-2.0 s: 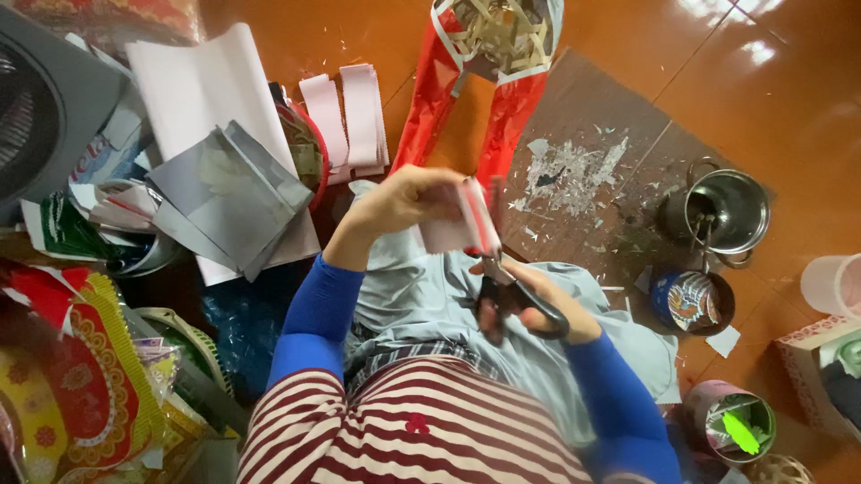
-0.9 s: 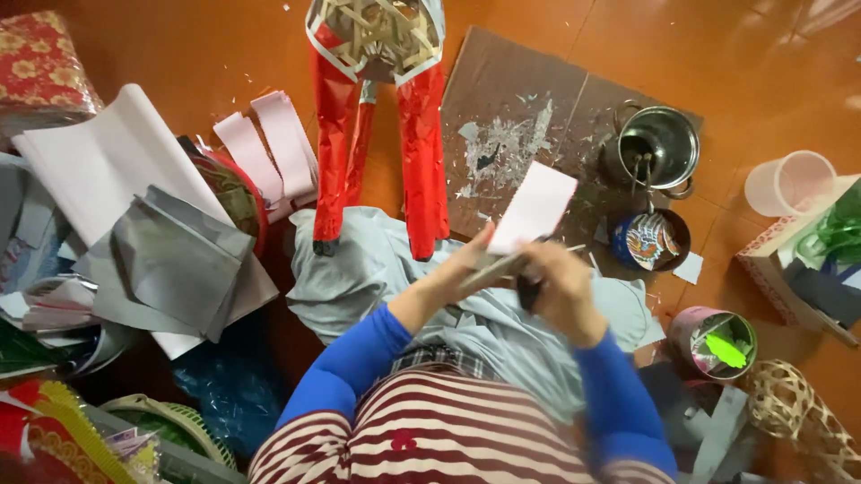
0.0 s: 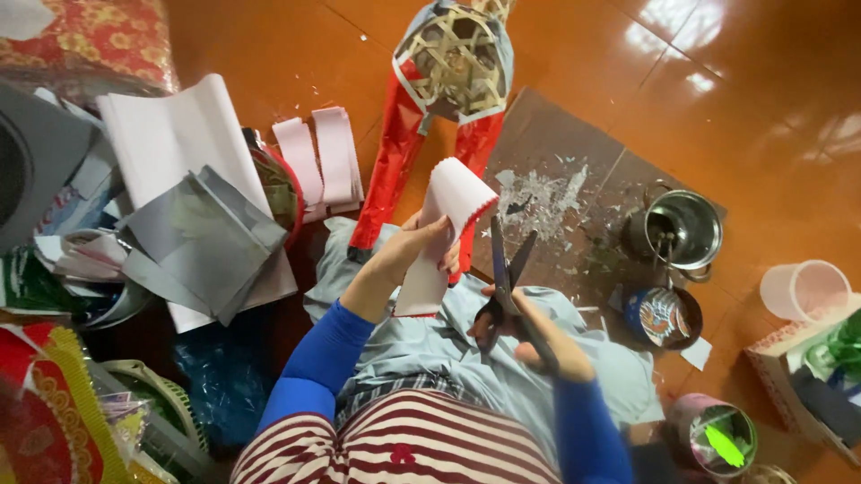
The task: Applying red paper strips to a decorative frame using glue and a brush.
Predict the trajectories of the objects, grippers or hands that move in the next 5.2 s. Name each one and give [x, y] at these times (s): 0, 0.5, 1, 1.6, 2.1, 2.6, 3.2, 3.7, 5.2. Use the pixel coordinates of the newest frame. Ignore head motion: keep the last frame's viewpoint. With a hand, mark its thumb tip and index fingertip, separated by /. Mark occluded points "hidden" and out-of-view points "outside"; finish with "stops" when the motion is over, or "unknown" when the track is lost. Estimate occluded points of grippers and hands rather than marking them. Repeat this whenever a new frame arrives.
black-handled scissors: [504, 296] [507, 305] [503, 302] [512, 305] [500, 302] [492, 307] [485, 311] [502, 320] hidden
stack of red-and-white paper strips: [447, 222] [429, 224] [435, 233] [437, 230] [439, 252] [443, 258] [448, 255] [459, 272] [509, 317]
left hand: [445, 219]/[455, 226] [425, 212]/[444, 223] [422, 218]/[452, 229] [430, 217]/[448, 231] [428, 258]/[440, 253] [430, 266]/[439, 262] [430, 261]/[439, 262] [442, 273]/[449, 275] [517, 310]/[528, 320]
right hand: [520, 355]/[484, 290] [561, 356]/[483, 307] [557, 354]/[473, 304] [579, 348]/[482, 309] [554, 344]/[469, 304] [538, 356]/[469, 306] [527, 355]/[465, 314] [530, 347]/[479, 307] [535, 276]/[509, 256]

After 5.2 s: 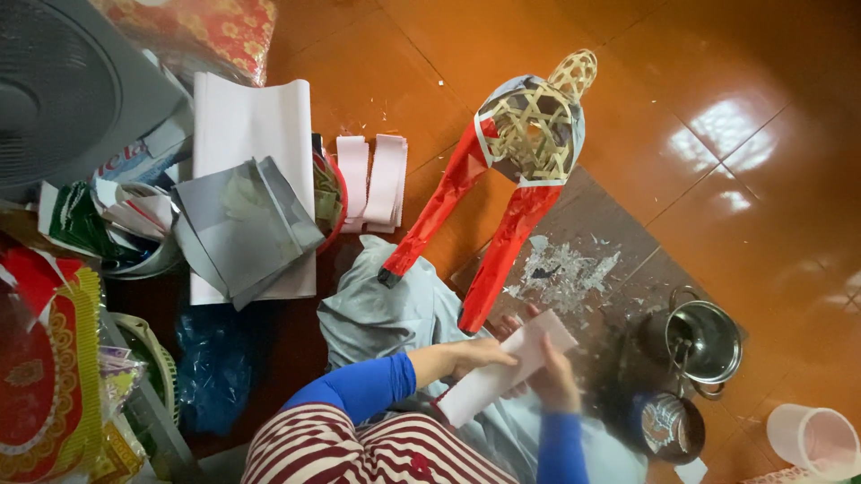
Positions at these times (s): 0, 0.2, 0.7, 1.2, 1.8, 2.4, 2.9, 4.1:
stack of red-and-white paper strips: [509, 367] [537, 358] [575, 355] [584, 346] stops
red-and-white paper strip: hidden hidden hidden [555, 328] [519, 327] [519, 328] [510, 314] [526, 320]
long thin glue brush: [681, 363] [681, 363] [673, 350] [682, 359] [674, 365] [662, 382] [663, 377] [526, 360]
left hand: [519, 362]/[526, 375] [510, 375]/[515, 370] [531, 347]/[537, 339] [516, 327]/[518, 327] [498, 331]/[498, 327] [506, 347]/[498, 332] [503, 340]/[511, 334] [508, 356]/[517, 356]
right hand: [544, 334]/[523, 308] [573, 336]/[565, 309] [667, 350]/[677, 341] [649, 378]/[680, 372] [664, 376]/[664, 375] [642, 408]/[636, 406] [643, 398]/[641, 406] [531, 431]/[533, 396]

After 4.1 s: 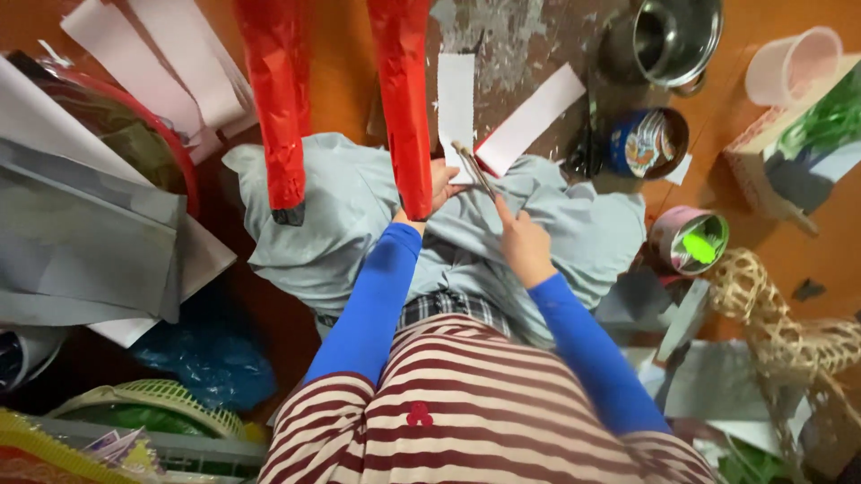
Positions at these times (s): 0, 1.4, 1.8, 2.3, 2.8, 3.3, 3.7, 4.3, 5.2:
red-and-white paper strip: [456, 114] [463, 131] [466, 127] [461, 126] [493, 91] [498, 108] [490, 117] [483, 90] outside
woven bamboo frame with red legs: [343, 47] [343, 47] [343, 47] [343, 47] [343, 47] [343, 47] [343, 47] [343, 47] outside
long thin glue brush: [476, 171] [487, 123] [505, 112] [547, 97] [635, 52] stops
left hand: [457, 167]/[466, 159] [454, 163]/[468, 162] [456, 162]/[466, 159] [452, 160]/[464, 159] [481, 92]/[495, 80] [484, 107]/[499, 93] [466, 115]/[471, 96] [475, 89]/[467, 73] [396, 100]/[352, 41]
right hand: [512, 230]/[499, 197] [505, 165]/[508, 152] [514, 146]/[521, 134] [543, 100]/[546, 90] [619, 93]/[612, 89] [534, 152]/[533, 128] [542, 141]/[541, 136] [476, 129]/[488, 96] outside

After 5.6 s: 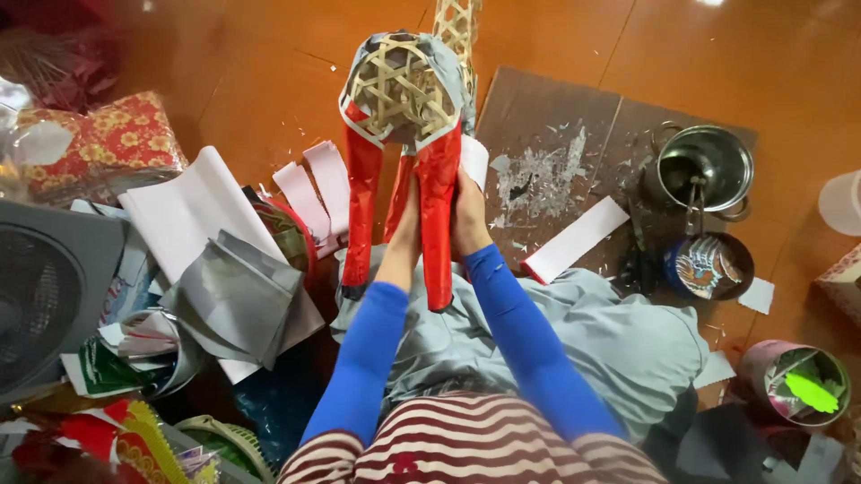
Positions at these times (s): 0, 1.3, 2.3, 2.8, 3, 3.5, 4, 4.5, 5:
red-and-white paper strip: [471, 161] [438, 144] [447, 147] [452, 140] [451, 143] [456, 146] [453, 138] stops
woven bamboo frame with red legs: [404, 134] [419, 131] [415, 140] [415, 137] [414, 137] [419, 139] [418, 136] [420, 132] [427, 129]
left hand: [413, 177]/[446, 170] [439, 151]/[441, 143] [467, 162]/[437, 121] [464, 165]/[448, 120] [461, 166]/[450, 121] [469, 174]/[435, 126] [467, 260]/[462, 239] [464, 259]/[461, 235] [475, 281]/[456, 239]
right hand: [462, 164]/[443, 155] [459, 154]/[472, 114] [483, 127]/[491, 106] [466, 152]/[469, 149] [459, 158]/[473, 148] [469, 150]/[477, 150] [472, 136]/[476, 145] [478, 134]/[481, 142] [465, 119]/[515, 92]

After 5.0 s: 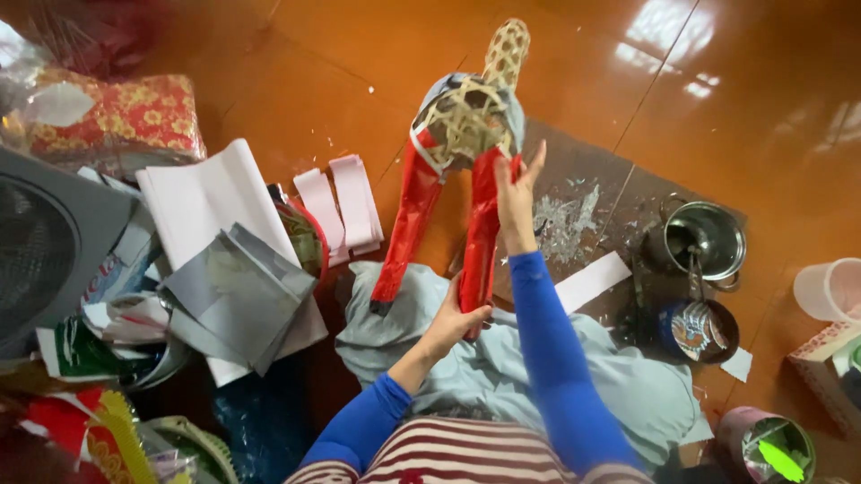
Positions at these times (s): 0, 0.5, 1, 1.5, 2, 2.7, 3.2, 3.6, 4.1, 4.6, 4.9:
red-and-white paper strip: hidden hidden hidden hidden hidden [560, 307] [558, 305] [538, 322] [523, 310] [524, 294] [539, 308]
woven bamboo frame with red legs: [461, 161] [462, 164] [467, 170] [454, 166] [440, 203] [438, 173] [450, 174] stops
long thin glue brush: [694, 274] [694, 274] [694, 274] [694, 274] [694, 274] [694, 274] [694, 274] [694, 274] [696, 270] [654, 307] [575, 323]
left hand: [489, 309]/[472, 267] [444, 281]/[432, 257] [417, 294]/[401, 248] [391, 269]/[382, 241] [324, 278]/[331, 271] [367, 268]/[363, 258] [544, 332]/[554, 336] [533, 332]/[541, 332] [517, 322]/[528, 325] [526, 315]/[533, 305] [535, 340]/[540, 334]
right hand: [504, 157]/[547, 142] [540, 156]/[506, 167] [467, 340]/[484, 278] [501, 298]/[501, 270] [552, 310]/[559, 310] [548, 299]/[555, 301] [545, 339]/[550, 329] [637, 302]/[650, 296] [684, 288]/[683, 281] [658, 336]/[659, 323] [595, 366]/[589, 340]

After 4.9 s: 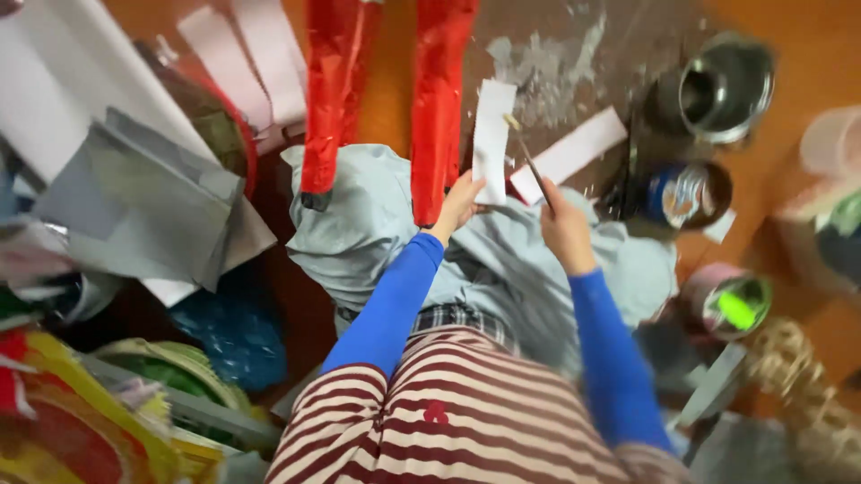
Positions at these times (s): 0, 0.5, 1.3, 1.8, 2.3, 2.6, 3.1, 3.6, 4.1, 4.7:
red-and-white paper strip: [491, 141] [493, 119] [481, 108] [484, 131] [490, 131] [490, 133] [493, 139] [491, 135] [492, 131] [495, 138]
long thin glue brush: [530, 161] [503, 138] [530, 154] [546, 163] [541, 164] [538, 164] [536, 169] [529, 165] [536, 160] [532, 134]
left hand: [485, 179]/[490, 171] [491, 159]/[500, 154] [489, 148]/[493, 136] [480, 153]/[494, 154] [479, 180]/[487, 168] [478, 177]/[486, 164] [483, 185]/[489, 168] [488, 187]/[486, 176] [486, 180]/[494, 165] [492, 168]/[499, 157]
right hand: [546, 207]/[544, 178] [518, 187]/[517, 157] [536, 244]/[534, 219] [553, 216]/[563, 189] [544, 203]/[561, 180] [542, 199]/[544, 194] [540, 192]/[543, 186] [532, 187]/[534, 179] [538, 185]/[544, 174] [541, 182]/[547, 178]

